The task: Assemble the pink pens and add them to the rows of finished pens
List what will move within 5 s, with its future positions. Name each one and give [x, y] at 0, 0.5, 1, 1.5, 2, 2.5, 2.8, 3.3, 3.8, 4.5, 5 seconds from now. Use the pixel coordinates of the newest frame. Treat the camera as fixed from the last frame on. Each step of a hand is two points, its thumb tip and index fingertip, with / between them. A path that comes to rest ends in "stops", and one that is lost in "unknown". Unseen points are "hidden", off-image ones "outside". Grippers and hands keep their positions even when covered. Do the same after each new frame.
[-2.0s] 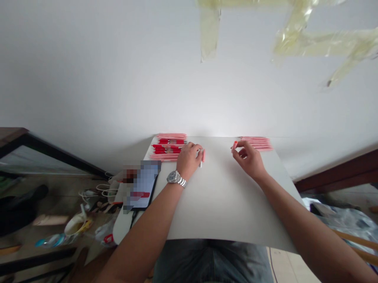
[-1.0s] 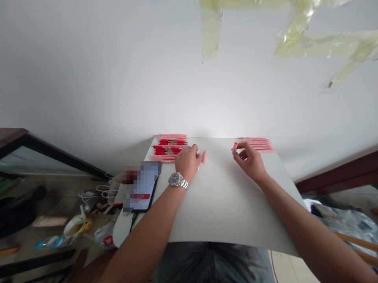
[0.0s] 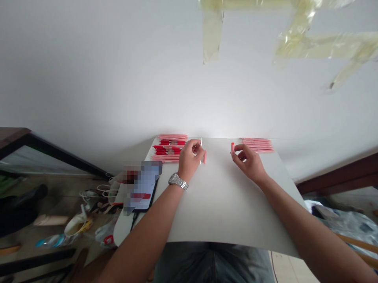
pink pen barrel: [233, 149] [224, 155] [224, 156] [224, 155] [224, 155] [223, 155] [223, 156] [223, 155] [223, 156] [226, 157] [226, 154]
white ink refill: [201, 148] [202, 147] [204, 145] [206, 147] [209, 147] [211, 149] [212, 150] [212, 150] [213, 150] [217, 150] [218, 148]
left hand: [201, 149]/[202, 145] [197, 142]/[195, 144] [198, 142]/[196, 144] [201, 143]/[199, 145] [207, 147]/[204, 147] [209, 148]/[207, 149] [213, 152]/[210, 151] [213, 151]/[212, 151] [214, 152]/[213, 152] [213, 153]/[213, 151] [205, 154]/[206, 152]
right hand: [232, 154]/[235, 153] [228, 160]/[227, 158] [228, 160]/[225, 159] [228, 160]/[226, 158] [228, 159]/[225, 157] [228, 159]/[225, 158] [228, 159]/[225, 158] [227, 159]/[225, 158] [227, 160]/[225, 159] [227, 159]/[226, 157] [229, 157]/[227, 156]

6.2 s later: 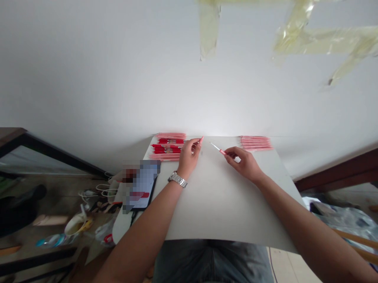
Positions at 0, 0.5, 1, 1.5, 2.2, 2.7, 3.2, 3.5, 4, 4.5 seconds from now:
pink pen tip section: [200, 141] [200, 142] [202, 142] [205, 144] [208, 147] [211, 149] [211, 149] [211, 148] [211, 148] [208, 145]
left hand: [202, 144]/[202, 141] [198, 140]/[196, 141] [200, 141]/[199, 143] [205, 144]/[204, 145] [209, 147]/[207, 148] [212, 150]/[210, 149] [213, 151]/[211, 150] [213, 150]/[212, 150] [212, 149]/[214, 150] [207, 145]/[208, 144]

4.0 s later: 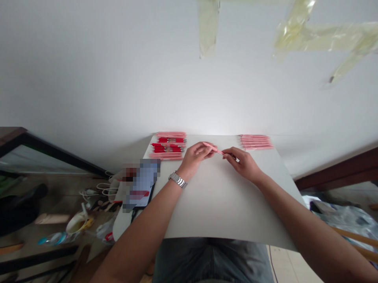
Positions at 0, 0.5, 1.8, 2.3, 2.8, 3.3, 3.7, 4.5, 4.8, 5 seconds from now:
left hand: [211, 148]/[213, 149] [206, 144]/[208, 143] stops
right hand: [226, 156]/[222, 156] [223, 159]/[224, 147] [226, 154]/[228, 152] [228, 152]/[228, 154] [227, 153]/[227, 153] [225, 156]/[228, 151] [228, 153]/[226, 154] [227, 154]/[228, 150] [228, 153]/[226, 154] [227, 153]/[225, 150]

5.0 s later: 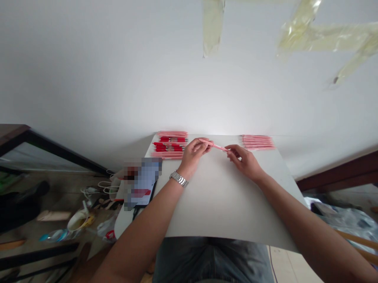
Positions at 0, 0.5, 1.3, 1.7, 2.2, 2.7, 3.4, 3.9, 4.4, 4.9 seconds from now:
right hand: [229, 153]/[226, 150] [228, 154]/[228, 150] [229, 154]/[229, 149] [229, 153]/[229, 150] [230, 152]/[229, 151] [231, 151]/[227, 154] [229, 153]/[228, 152] [228, 154]/[226, 152] [227, 156]/[224, 158] [226, 157]/[224, 160]

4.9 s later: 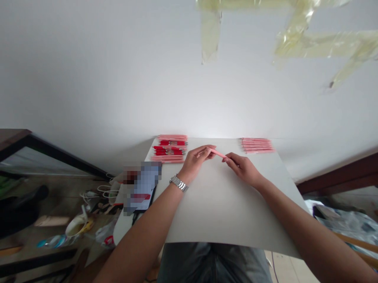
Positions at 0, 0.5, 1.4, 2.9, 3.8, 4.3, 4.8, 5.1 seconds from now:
right hand: [226, 160]/[224, 163] [224, 161]/[224, 160] [224, 161]/[225, 162] [225, 161]/[223, 157] [225, 161]/[226, 158] [226, 158]/[222, 157] [227, 159]/[221, 155] [226, 159]/[223, 158]

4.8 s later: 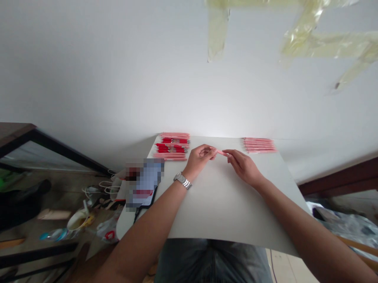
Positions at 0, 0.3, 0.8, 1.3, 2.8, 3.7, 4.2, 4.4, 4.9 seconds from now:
pink pen tip section: [216, 151] [217, 152] [215, 150] [209, 145] hidden [201, 148] [203, 150] [203, 150] [205, 154]
left hand: [217, 150]/[217, 152] [217, 150]/[216, 152] [214, 148]/[212, 150] [206, 142]/[205, 145] [205, 151]/[206, 153] [209, 145]/[210, 147] [212, 147]/[213, 148] [212, 148]/[214, 149] [216, 152]/[217, 151]
right hand: [229, 157]/[223, 153] [228, 158]/[225, 157] [229, 159]/[230, 156] [230, 159]/[232, 156] [230, 158]/[231, 155] [230, 158]/[231, 156] [229, 159]/[230, 157] stops

